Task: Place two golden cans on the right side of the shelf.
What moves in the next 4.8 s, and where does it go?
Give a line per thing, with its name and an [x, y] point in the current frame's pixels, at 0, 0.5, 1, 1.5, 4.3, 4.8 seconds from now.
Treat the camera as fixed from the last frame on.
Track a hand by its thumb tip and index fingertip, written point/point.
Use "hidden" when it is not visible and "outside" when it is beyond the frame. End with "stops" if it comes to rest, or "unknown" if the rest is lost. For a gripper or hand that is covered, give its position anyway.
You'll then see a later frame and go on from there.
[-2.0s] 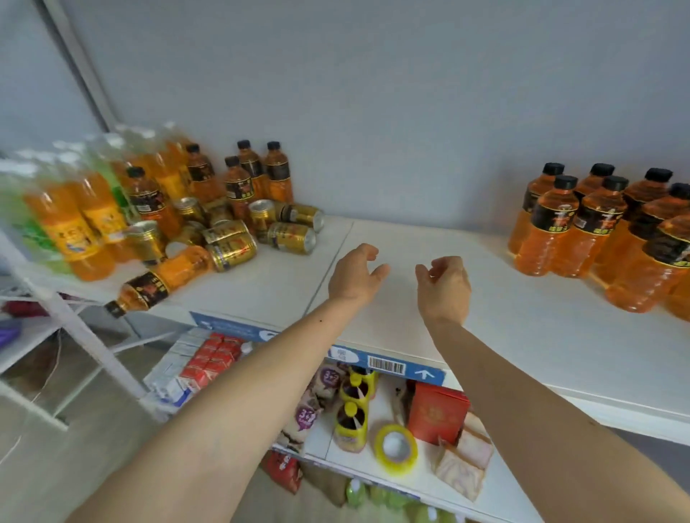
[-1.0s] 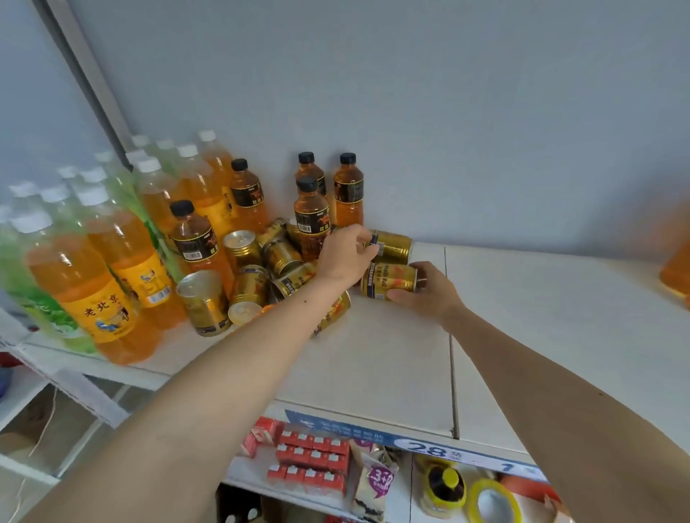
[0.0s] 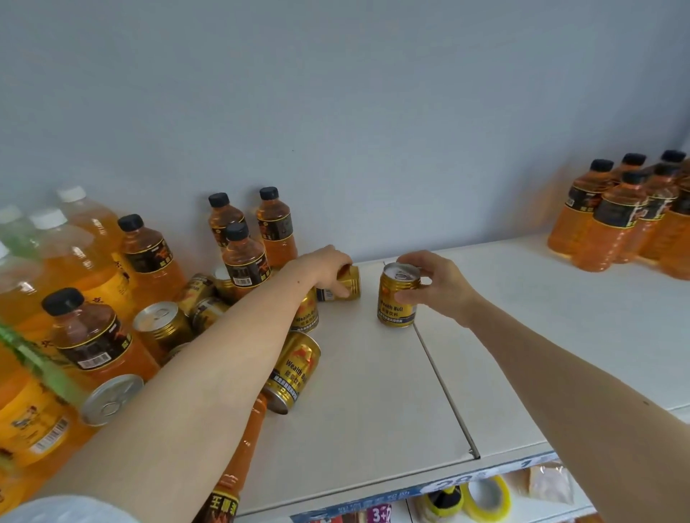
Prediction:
golden drink can: [398, 294] [400, 297] [399, 297] [403, 296] [552, 234] [547, 240]
golden drink can: [343, 284] [349, 269] [350, 279] [351, 287] [500, 240] [497, 240]
left hand: [349, 290]/[349, 261] [367, 266]/[349, 232] [365, 269]/[348, 242] [366, 282]/[353, 254] [524, 233]/[490, 205] [478, 259]/[435, 230]
right hand: [398, 299]/[399, 266] [400, 307]/[401, 269] [393, 298]/[400, 265] [395, 294]/[404, 266] [557, 231]/[545, 207] [512, 254]/[483, 226]

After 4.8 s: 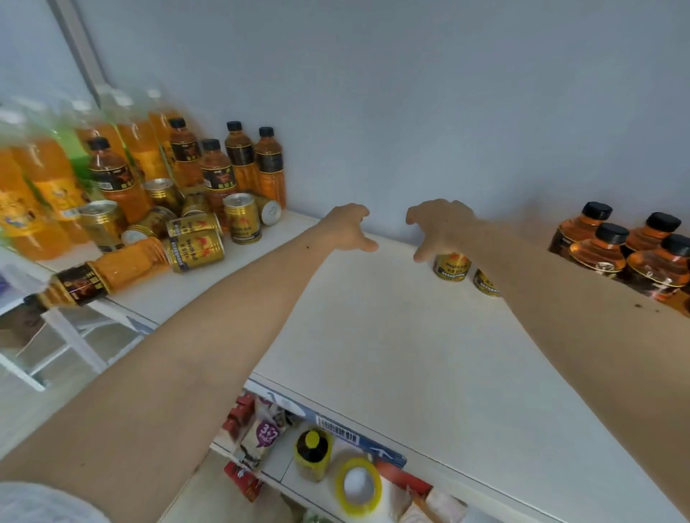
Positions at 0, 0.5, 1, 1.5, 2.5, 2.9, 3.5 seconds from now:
golden drink can: [195, 249] [195, 249] [198, 249] [198, 250] [197, 247] [193, 245] [251, 237]
golden drink can: [243, 218] [243, 218] [243, 218] [243, 218] [234, 215] [238, 216] [296, 221]
left hand: [378, 244]/[364, 207] [220, 245]/[223, 217] [187, 253]/[193, 221] [192, 254]/[206, 230] [194, 257]/[216, 224] [195, 249]/[218, 223] [257, 244]/[277, 223]
right hand: [416, 256]/[411, 221] [266, 250]/[273, 216] [209, 263]/[208, 228] [210, 263]/[205, 233] [223, 207]/[240, 187] [227, 217]/[240, 195] [288, 217]/[311, 188]

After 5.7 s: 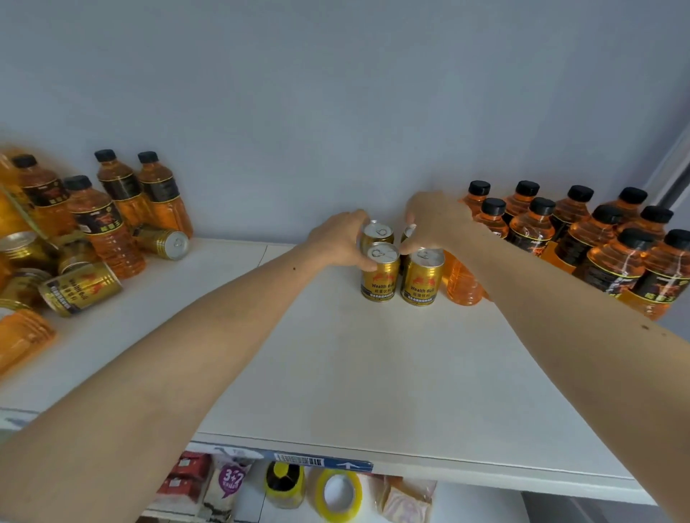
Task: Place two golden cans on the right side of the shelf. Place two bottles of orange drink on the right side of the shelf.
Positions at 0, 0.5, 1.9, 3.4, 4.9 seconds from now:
black-capped orange drink bottle: [103, 226] [103, 226] [112, 226] [190, 227] [478, 280]
black-capped orange drink bottle: [164, 195] [164, 195] [161, 193] [250, 200] [541, 289]
left hand: [376, 269]/[367, 223] [233, 267]/[225, 245] [90, 194]/[92, 178] [168, 182]/[180, 176] [502, 243]/[520, 221]
right hand: [399, 251]/[412, 222] [261, 236]/[262, 218] [124, 161]/[151, 160] [234, 159]/[251, 165] [555, 241]/[561, 238]

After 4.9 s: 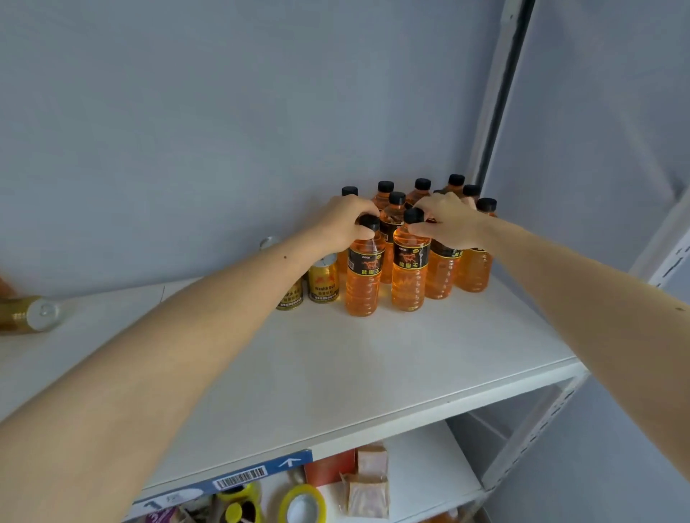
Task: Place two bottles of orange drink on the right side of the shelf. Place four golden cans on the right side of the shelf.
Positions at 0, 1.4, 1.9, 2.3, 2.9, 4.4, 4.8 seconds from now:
black-capped orange drink bottle: [364, 266] [366, 266] [363, 283] stops
golden drink can: outside outside outside outside hidden outside [21, 334]
left hand: [370, 232]/[380, 212] [382, 232]/[381, 212] [372, 225]/[368, 201] [262, 251]/[255, 234] outside outside outside/[1, 286]
right hand: [407, 222]/[412, 219] [402, 223]/[417, 224] [402, 199]/[402, 186] [293, 220]/[287, 204] outside/[2, 310] outside [22, 338]/[14, 305]

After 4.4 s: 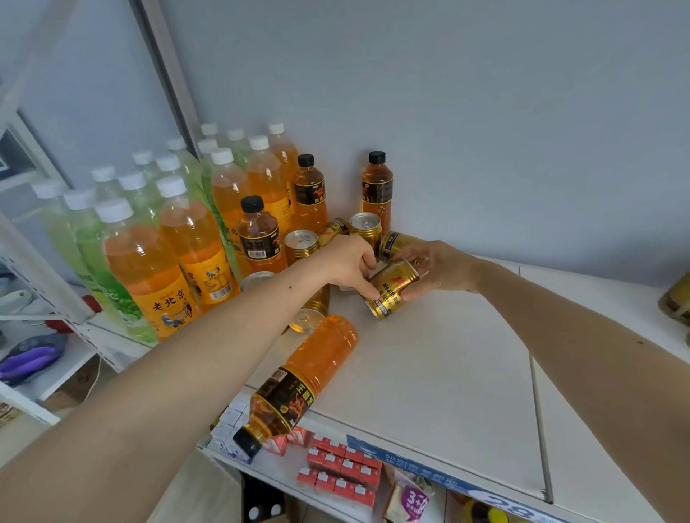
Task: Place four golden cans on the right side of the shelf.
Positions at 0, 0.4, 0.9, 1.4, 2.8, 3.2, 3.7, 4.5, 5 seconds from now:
golden drink can: [392, 287] [447, 280] [473, 277] [482, 276] [684, 286] [669, 272] [638, 277] [640, 270] [642, 265]
golden drink can: [399, 244] [414, 254] [420, 258] [423, 248] [579, 272] [590, 273] [578, 273] [664, 311] [665, 316]
left hand: [380, 296]/[376, 266] [412, 256]/[417, 227] [417, 269]/[439, 236] [434, 253]/[437, 218] [611, 272]/[597, 224] [625, 276]/[610, 224] [609, 277]/[597, 226] outside outside
right hand: [402, 298]/[392, 265] [456, 286]/[444, 251] [478, 285]/[460, 249] [489, 286]/[466, 251] [685, 288]/[681, 248] [677, 273]/[666, 233] [646, 277]/[633, 241] outside outside

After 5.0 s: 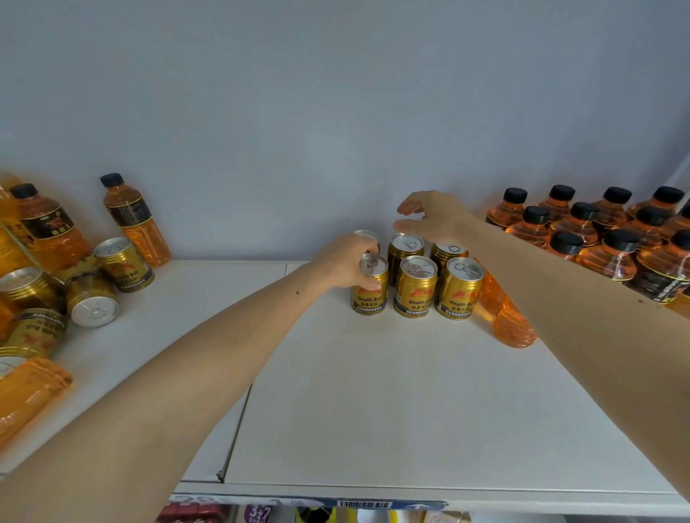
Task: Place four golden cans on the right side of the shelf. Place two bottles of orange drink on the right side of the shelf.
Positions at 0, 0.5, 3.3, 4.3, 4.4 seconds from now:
black-capped orange drink bottle: [26, 401] [26, 401] outside [29, 345] [27, 344]
left hand: [379, 286]/[375, 260] [354, 274]/[346, 242] outside outside outside
right hand: [395, 223]/[398, 211] [374, 227]/[373, 215] outside outside/[3, 279] outside

